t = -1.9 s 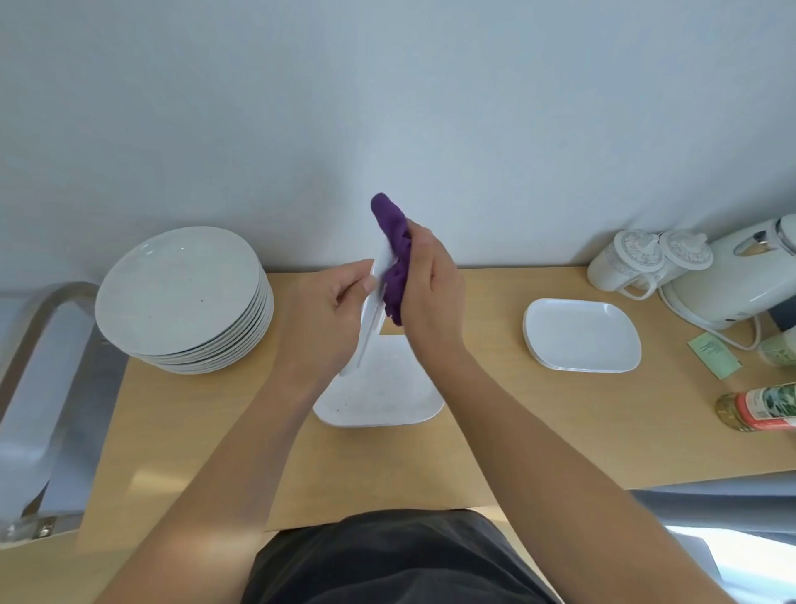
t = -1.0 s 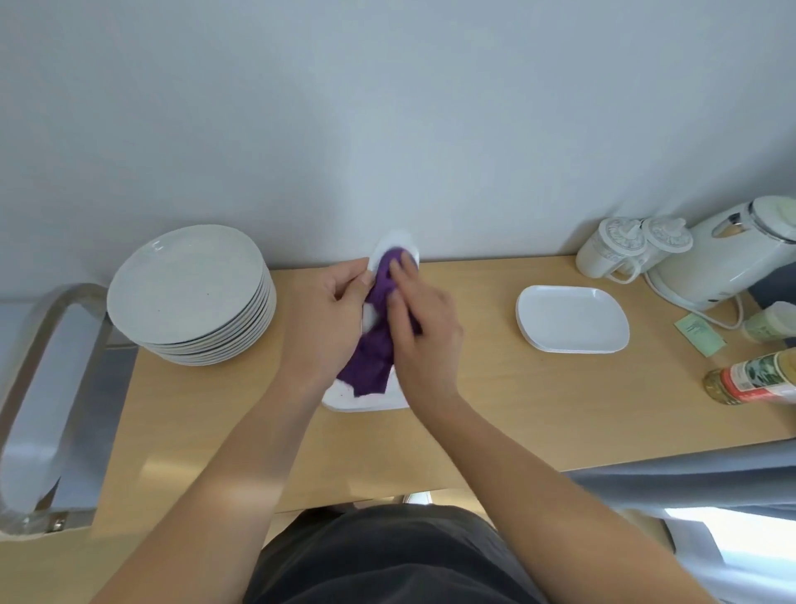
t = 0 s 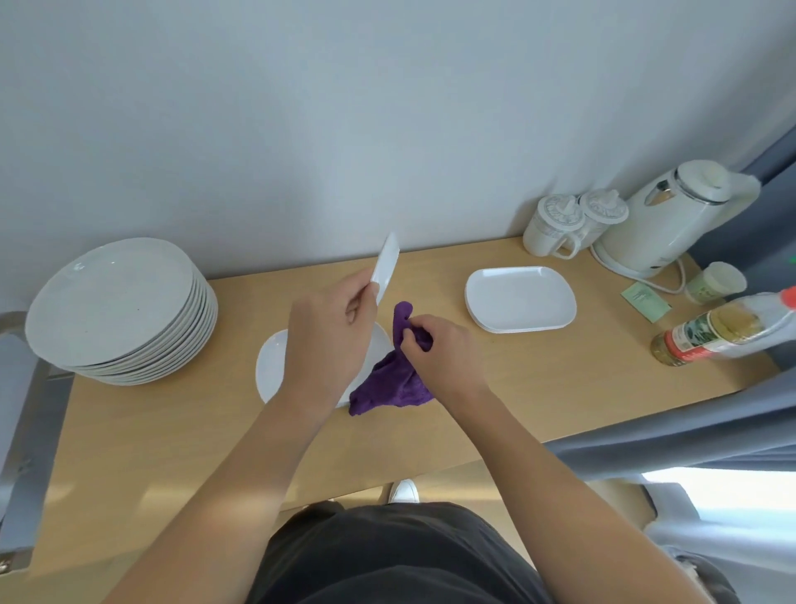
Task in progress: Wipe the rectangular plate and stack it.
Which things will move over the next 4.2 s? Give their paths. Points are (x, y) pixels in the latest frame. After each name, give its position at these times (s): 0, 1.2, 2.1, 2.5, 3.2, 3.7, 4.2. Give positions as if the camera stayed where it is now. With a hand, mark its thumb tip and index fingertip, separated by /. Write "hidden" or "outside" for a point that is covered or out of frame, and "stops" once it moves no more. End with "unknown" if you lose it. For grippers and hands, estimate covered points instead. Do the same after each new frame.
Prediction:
purple cloth: (397, 374) (417, 381) (417, 381) (417, 381) (406, 375) (430, 361) (385, 363)
white rectangular plate: (374, 293) (442, 298) (522, 296) stops
left hand: (365, 286)/(371, 300) (376, 312)/(381, 316) (474, 301)/(470, 306) (463, 290)/(448, 289) (374, 336)/(378, 331) (402, 347)/(405, 340) (354, 318)/(361, 319)
right hand: (410, 333)/(403, 337) (518, 299)/(503, 281) (574, 296)/(567, 282) (536, 291)/(532, 275) (431, 359)/(432, 368) (449, 329)/(450, 316) (383, 350)/(389, 322)

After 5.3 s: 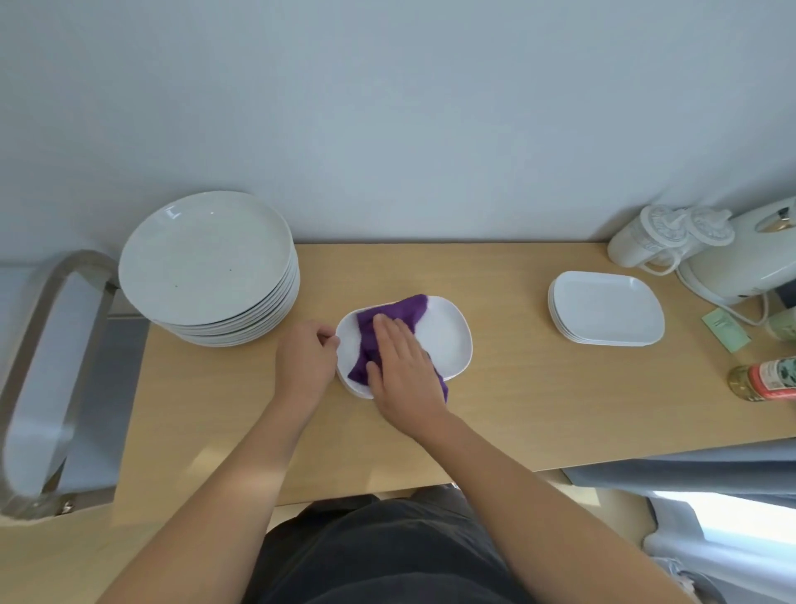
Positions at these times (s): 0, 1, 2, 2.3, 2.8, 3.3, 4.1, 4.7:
purple cloth: (383, 334) (361, 363) (389, 336) (444, 357) (375, 370) (485, 388) (538, 407) (554, 399)
left hand: (333, 340)/(340, 340) (333, 339)/(343, 335) (333, 337)/(339, 334) (333, 341)/(342, 338) (335, 336)/(341, 335) (364, 329)/(356, 321) (458, 373)/(463, 339) (490, 354)/(480, 346)
right hand: (374, 362)/(379, 327) (368, 388)/(354, 361) (386, 364)/(376, 322) (444, 358)/(438, 325) (374, 406)/(358, 380) (505, 376)/(493, 351) (542, 398)/(529, 369) (560, 390)/(550, 351)

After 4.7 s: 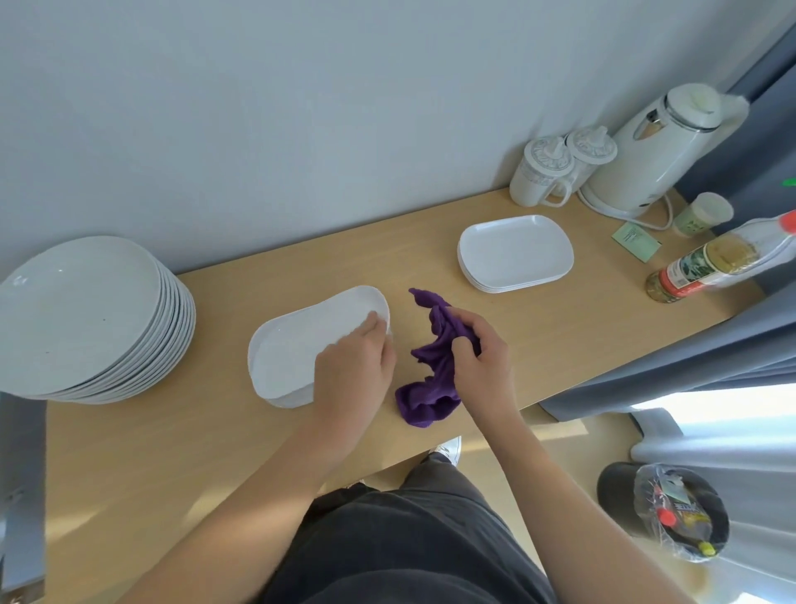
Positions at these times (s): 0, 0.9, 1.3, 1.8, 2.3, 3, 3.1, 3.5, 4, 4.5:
purple cloth: (437, 361) (249, 275) (236, 270) (270, 320) (284, 376) (390, 360) (415, 358) (581, 234) stops
white rectangular plate: (316, 341) (255, 314) (244, 310) (274, 310) (252, 303) (341, 292) (371, 277) (462, 247) (542, 234) (534, 246)
left hand: (384, 332)/(378, 326) (251, 253)/(280, 256) (227, 247)/(246, 257) (256, 271)/(274, 296) (198, 241)/(221, 285) (317, 237)/(333, 239) (357, 240)/(376, 236) (517, 262)/(508, 267) (484, 242)/(476, 256) (490, 252)/(488, 270)
right hand: (462, 347)/(443, 312) (291, 301)/(285, 258) (288, 299)/(286, 252) (308, 290)/(309, 245) (313, 369)/(306, 330) (400, 318)/(390, 291) (420, 317)/(405, 297) (513, 221)/(516, 212) (607, 219)/(592, 203) (587, 232)/(567, 216)

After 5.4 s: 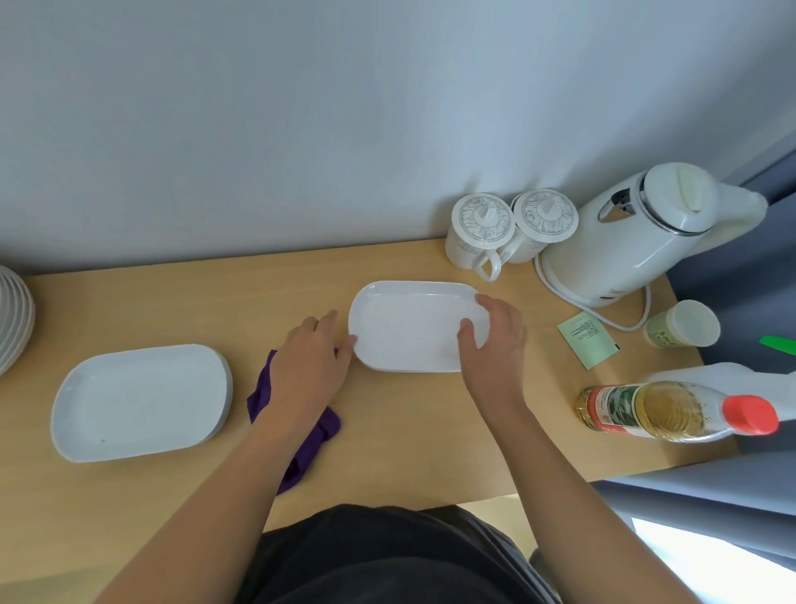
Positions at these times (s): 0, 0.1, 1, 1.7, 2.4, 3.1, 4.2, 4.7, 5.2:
purple cloth: (305, 430) (305, 430) (151, 472) (79, 432) (90, 428) (35, 481) (127, 432) (15, 503) (85, 514)
white rectangular plate: (139, 402) (139, 402) (139, 402) (152, 399) (135, 402) (136, 402) (114, 409) (87, 424) (117, 412)
left hand: (349, 332)/(331, 309) (326, 346)/(315, 327) (203, 379)/(209, 374) (45, 403)/(68, 393) (49, 405)/(60, 409) (52, 398)/(67, 385) (49, 396)/(61, 387) (58, 406)/(58, 373) (154, 447)/(168, 397)
right hand: (468, 322)/(475, 297) (435, 330)/(432, 309) (254, 430)/(257, 365) (172, 410)/(194, 372) (169, 415)/(180, 379) (137, 455)/(142, 426) (202, 439)/(194, 403) (142, 448)/(124, 417) (189, 456)/(181, 424)

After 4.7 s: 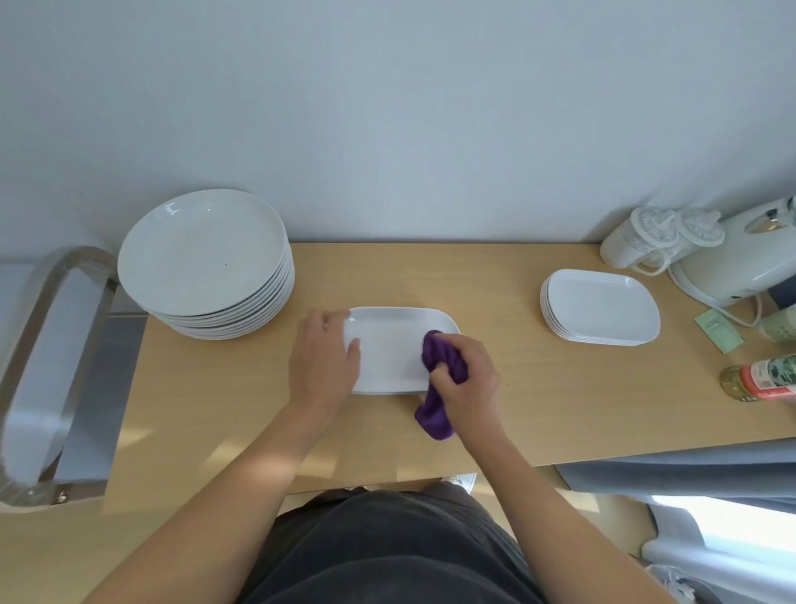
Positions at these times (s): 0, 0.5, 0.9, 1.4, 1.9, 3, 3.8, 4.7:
purple cloth: (439, 380) (476, 393) (477, 390) (480, 387) (477, 301) (399, 399) (472, 351) (533, 362)
white rectangular plate: (396, 350) (398, 348) (402, 343) (407, 339) (442, 331) (417, 311) (446, 314) (608, 291)
left hand: (350, 340)/(346, 314) (414, 384)/(412, 347) (411, 379)/(421, 355) (415, 377)/(424, 367) (442, 304)/(444, 317) (392, 289)/(419, 279) (420, 296)/(447, 286) (549, 292)/(531, 281)
right hand: (442, 372)/(435, 344) (479, 381)/(475, 354) (484, 379)/(476, 351) (487, 374)/(485, 345) (487, 283)/(494, 251) (403, 403)/(391, 375) (481, 333)/(479, 308) (667, 304)/(670, 284)

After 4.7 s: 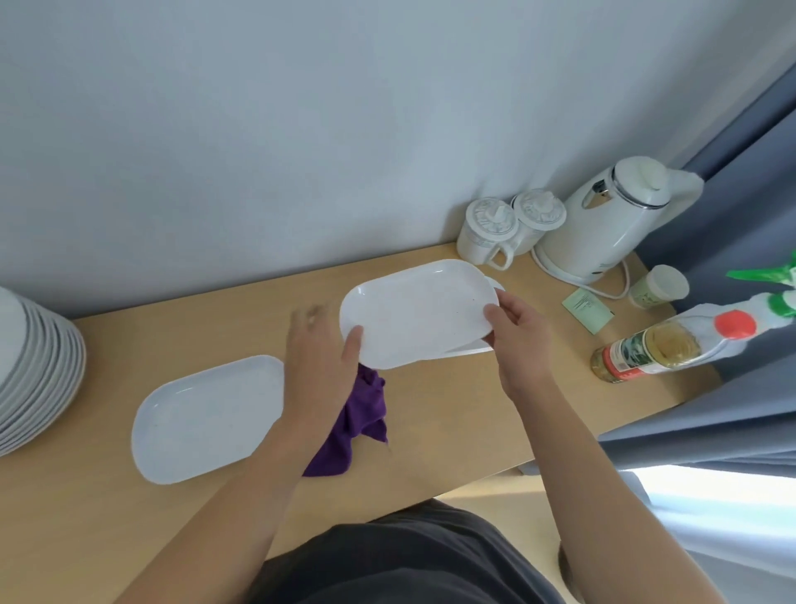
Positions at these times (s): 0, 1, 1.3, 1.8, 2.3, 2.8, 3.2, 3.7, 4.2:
purple cloth: (354, 417) (354, 417) (354, 417) (320, 421) (262, 395) (231, 398) (146, 456) (144, 426) (133, 429)
white rectangular plate: (419, 313) (454, 312) stops
left hand: (355, 327)/(343, 315) (402, 312)/(388, 313) (377, 323)/(365, 313) (229, 385)/(231, 374) (162, 402)/(164, 383) (113, 433)/(127, 445) (120, 435)/(117, 447) (123, 428)/(140, 416) (121, 426)/(137, 413)
right hand: (489, 312)/(483, 292) (509, 320)/(509, 301) (458, 309)/(456, 286) (312, 418)/(329, 357) (264, 398)/(286, 347) (245, 412)/(247, 370) (175, 476)/(158, 448) (167, 442)/(151, 412) (180, 426)/(153, 406)

